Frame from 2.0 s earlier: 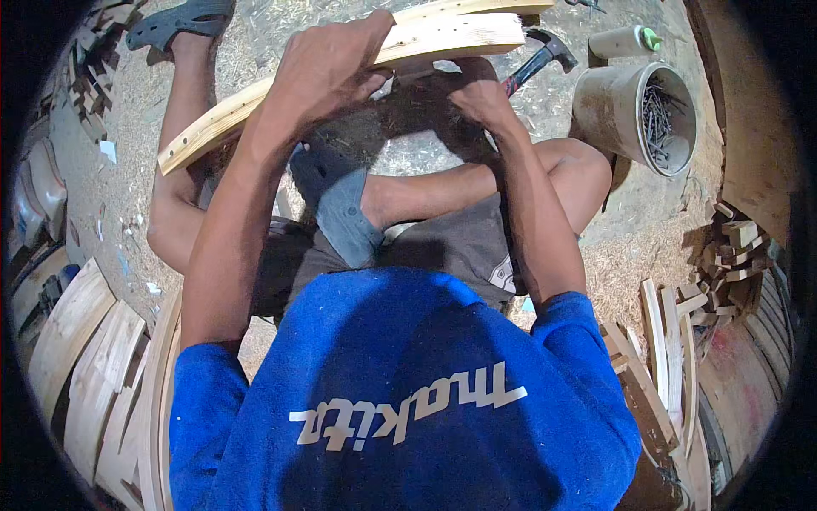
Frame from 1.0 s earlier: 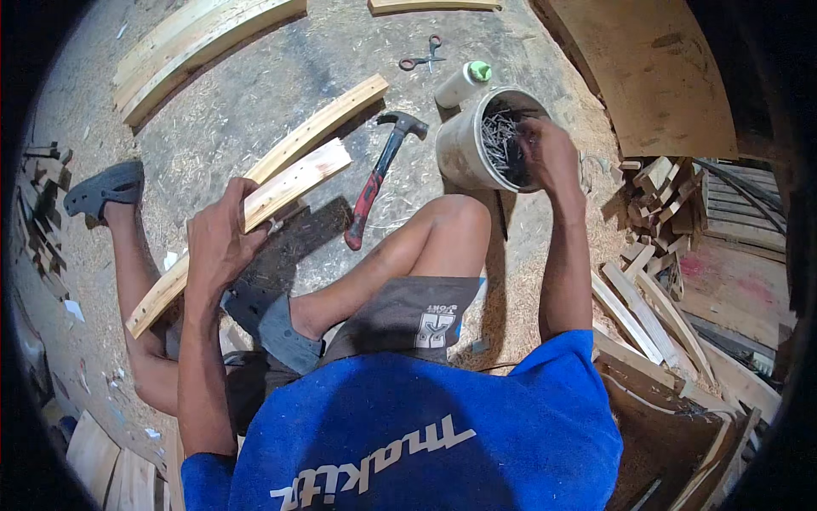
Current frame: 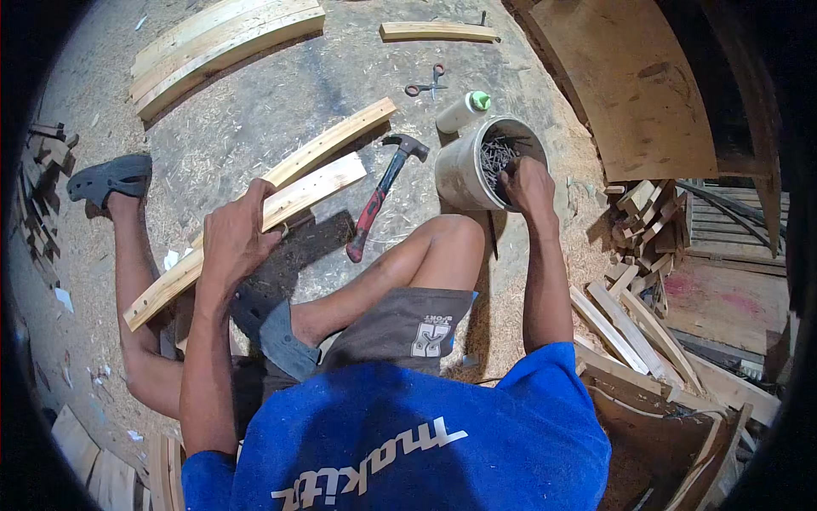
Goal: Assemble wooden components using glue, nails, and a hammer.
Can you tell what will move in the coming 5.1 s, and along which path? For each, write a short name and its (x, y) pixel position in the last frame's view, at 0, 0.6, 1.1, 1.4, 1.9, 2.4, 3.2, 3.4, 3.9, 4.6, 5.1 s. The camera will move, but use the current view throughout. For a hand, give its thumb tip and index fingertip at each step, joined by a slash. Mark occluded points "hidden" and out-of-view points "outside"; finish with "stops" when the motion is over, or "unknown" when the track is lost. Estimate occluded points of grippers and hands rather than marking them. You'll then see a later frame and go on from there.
curved wooden rail with two attached blocks: (249, 224) (234, 235) (228, 244) (227, 244) (223, 250) (233, 232) (232, 228) (230, 235) stops
claw hammer with red and black handle: (380, 192) (380, 192) (380, 192) (380, 192) (380, 192) (380, 192) (425, 210) (389, 247) (471, 219) (348, 256) (357, 235)
steel nail: hidden hidden (282, 209) (281, 209) (275, 209) (298, 191) (287, 183) (292, 188) (295, 189) hidden hidden
left hand: (276, 232)/(267, 193) (282, 228)/(270, 194) (286, 226)/(271, 194) (282, 225)/(269, 196) (276, 221)/(268, 199) (283, 223)/(273, 189) (284, 221)/(259, 195) (284, 218)/(261, 200) (289, 217)/(266, 196) (281, 208)/(268, 198) (283, 211)/(270, 197)
right hand: (505, 175)/(513, 173) (497, 130)/(500, 131) (304, 205)/(307, 195) (301, 203)/(303, 191) (293, 202)/(294, 191) (401, 139)/(414, 132) (409, 249)/(420, 206) (407, 268)/(400, 217) (447, 289)/(459, 233) (383, 268)/(382, 222) (388, 258)/(396, 213)

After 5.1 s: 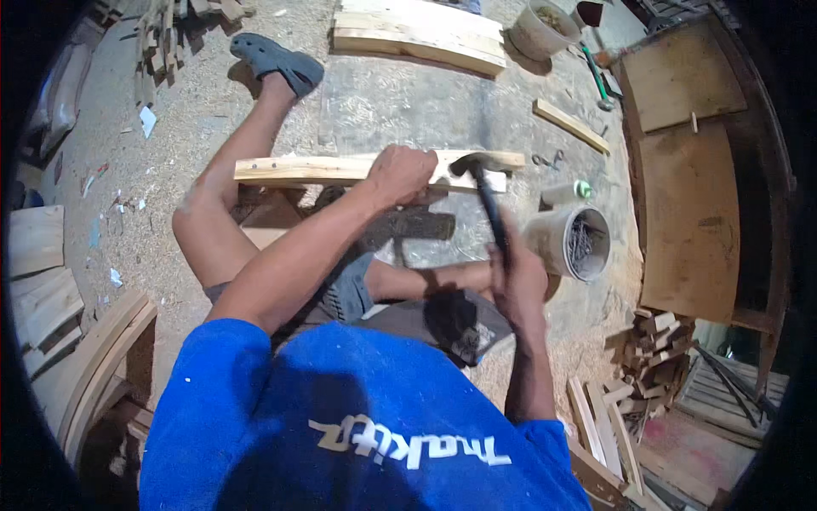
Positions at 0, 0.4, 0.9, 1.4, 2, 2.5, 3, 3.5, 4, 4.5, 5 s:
curved wooden rail with two attached blocks: (365, 170) (366, 170) (372, 173) (373, 220) (388, 157) (368, 74) (359, 71) (384, 151) (381, 152) (385, 175) (401, 184)
claw hammer with red and black handle: (494, 220) (487, 237) (499, 246) (526, 254) (513, 245) (430, 160) (447, 186) (573, 194) (555, 205) (480, 247) (486, 256)
steel nail: hidden hidden (428, 175) (429, 168) (431, 158) hidden hidden hidden hidden hidden hidden
left hand: (422, 183)/(419, 167) (422, 180)/(418, 165) (420, 192)/(417, 171) (409, 237)/(421, 209) (421, 177)/(423, 154) (378, 95)/(377, 79) (371, 93)/(371, 78) (408, 189)/(461, 173) (399, 189)/(449, 169) (408, 199)/(426, 181) (417, 199)/(421, 180)
right hand: (502, 248)/(519, 223) (498, 254)/(508, 220) (487, 247)/(483, 252) (519, 262)/(523, 256) (491, 255)/(500, 248) (414, 192)/(436, 164) (415, 207)/(441, 185) (567, 221)/(572, 174) (550, 240)/(552, 191) (476, 236)/(480, 234) (572, 257)/(577, 259)

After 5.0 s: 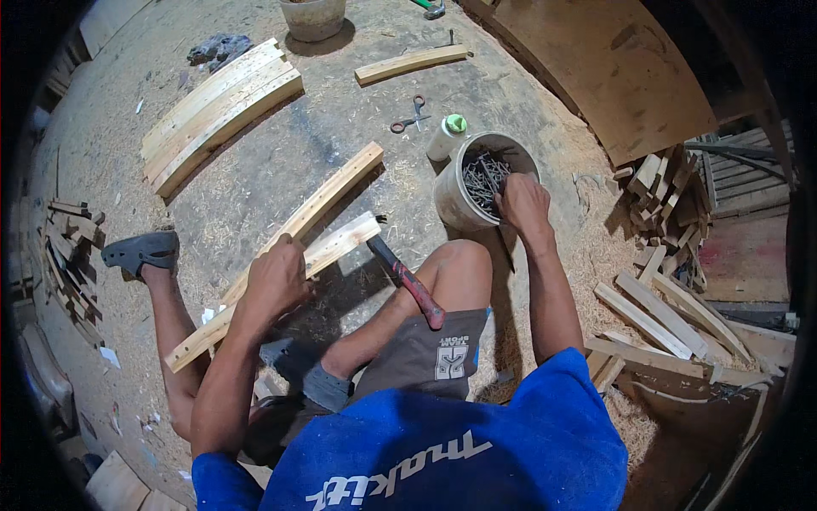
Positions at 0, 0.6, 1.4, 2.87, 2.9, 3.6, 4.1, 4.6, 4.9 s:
curved wooden rail with two attached blocks: (278, 284) (265, 287) (253, 292) (250, 297) (249, 297) (250, 296) (248, 288) stops
steel nail: hidden (477, 173) (299, 249) (291, 248) (292, 248) (281, 240) (298, 235) (312, 231) (307, 228)
left hand: (301, 283)/(293, 263) (301, 280)/(290, 249) (304, 266)/(289, 257) (295, 264)/(287, 258) (295, 264)/(286, 258) (295, 260)/(288, 254) (301, 252)/(286, 244) (300, 262)/(277, 249) (299, 265)/(272, 249)
right hand: (501, 195)/(508, 192) (477, 191)/(480, 197) (319, 239)/(317, 232) (310, 242)/(308, 235) (310, 242)/(308, 235) (306, 235)/(297, 228) (304, 235)/(294, 226) (366, 209)/(378, 203) (409, 269)/(422, 254)

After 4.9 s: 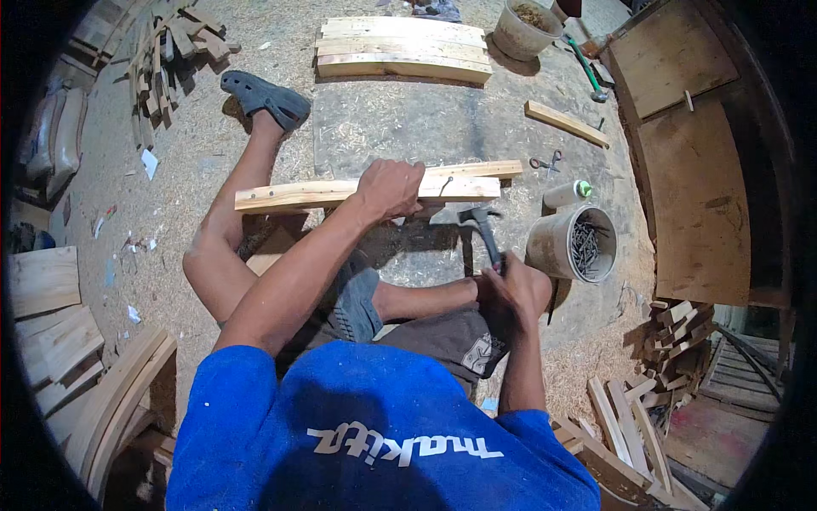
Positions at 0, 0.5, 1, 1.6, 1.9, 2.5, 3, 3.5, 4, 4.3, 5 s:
curved wooden rail with two attached blocks: (357, 193) (358, 192) (361, 191) (361, 191) (364, 216) (365, 252) (363, 231) (406, 205) (410, 195) stops
claw hammer with red and black handle: (493, 253) (619, 285) (634, 335) (499, 244) (571, 343) (502, 371) stops
white glue bottle with green cap: (566, 194) (566, 194) (566, 194) (566, 194) (566, 194) (566, 194) (566, 194) (566, 194) (553, 199) (559, 180) (465, 80)
steel nail: (447, 184) (446, 182) (445, 186) (441, 204) (440, 212) hidden hidden hidden hidden hidden hidden
left hand: (417, 206)/(407, 179) (416, 204)/(407, 180) (417, 201)/(409, 180) (418, 202)/(408, 180) (415, 232)/(412, 206) (348, 221)/(337, 186) (288, 190)/(270, 165) (320, 216)/(323, 198) (326, 204)/(313, 158) (333, 209)/(319, 163) (322, 207)/(303, 178)
right hand: (489, 268)/(502, 264) (540, 276)/(580, 235) (534, 272)/(553, 237) (503, 272)/(512, 239) (551, 342)/(569, 334) (511, 263)/(519, 251) (471, 219)/(495, 201) (482, 208)/(497, 195) (553, 188)/(554, 171) (571, 185)/(573, 179) (547, 79)/(455, 36)

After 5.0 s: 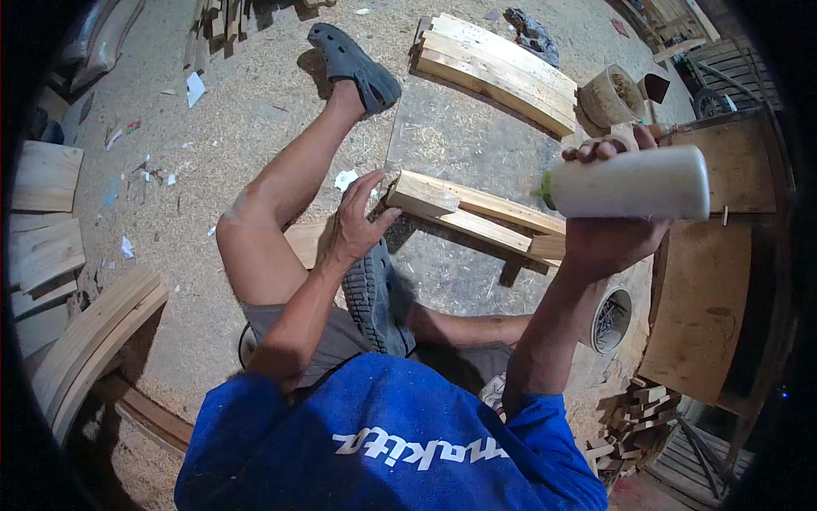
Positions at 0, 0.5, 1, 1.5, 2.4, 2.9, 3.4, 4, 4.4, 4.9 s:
curved wooden rail with two attached blocks: (475, 226) (456, 221) (455, 222) (463, 225) (478, 227) (521, 235) stops
curved wooden plank with drilled holes: (492, 206) (492, 206) (492, 206) (492, 206) (492, 206) (492, 206) (504, 207) (501, 189) (577, 159) (688, 236)
white glue bottle with green cap: (623, 183) (465, 172) (475, 182) (516, 206) (620, 270) (638, 255) (627, 258) (627, 239) (598, 269) (622, 274)
left hand: (390, 210)/(380, 173) (399, 205)/(397, 176) (397, 207)/(399, 180) (390, 208)/(395, 179) (365, 205)/(367, 179) (411, 244)/(419, 235) (496, 217)/(502, 195) (497, 200)/(503, 181) (553, 172)/(557, 146) (645, 259)/(665, 206)
right hand: (676, 212)/(629, 136) (523, 147)/(464, 149) (524, 157)/(475, 161) (557, 192)/(514, 184) (637, 280)/(624, 255) (653, 258)/(642, 241) (647, 270)/(624, 239) (628, 226)/(620, 231) (595, 269)/(599, 262) (694, 261)/(697, 235)

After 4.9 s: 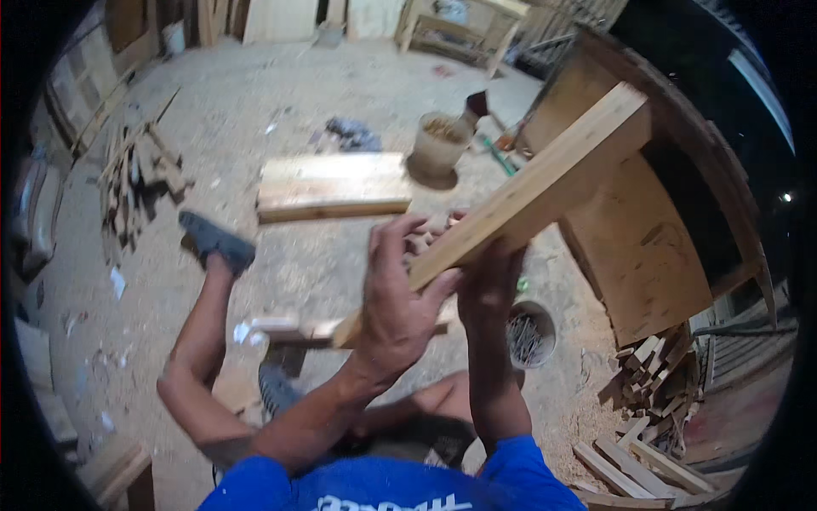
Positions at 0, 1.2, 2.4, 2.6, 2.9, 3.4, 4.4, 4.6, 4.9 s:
curved wooden rail with two attached blocks: (329, 332) (340, 332) (349, 327) (349, 327) (349, 327) (354, 329) (344, 335) (338, 340) (339, 341)
curved wooden plank with drilled holes: (492, 220) (371, 299) (359, 304) (362, 305) (362, 305) (366, 305) (368, 313) (372, 311) (376, 315)
steel nail: hidden hidden hidden hidden hidden hidden (283, 308) (263, 315) (260, 313)
left hand: (441, 276)/(417, 222) (265, 335)/(258, 318) (266, 331)/(242, 307) (269, 328)/(237, 293) (257, 337)/(252, 319) (252, 329)/(244, 301) (284, 332)/(276, 308) stops
right hand: (510, 235)/(517, 207) (366, 322)/(334, 300) (360, 320)/(327, 298) (384, 320)/(365, 285) (516, 310)/(524, 284) (526, 348)/(533, 344) (298, 312)/(299, 304) (277, 315)/(276, 307) (273, 315)/(272, 305)

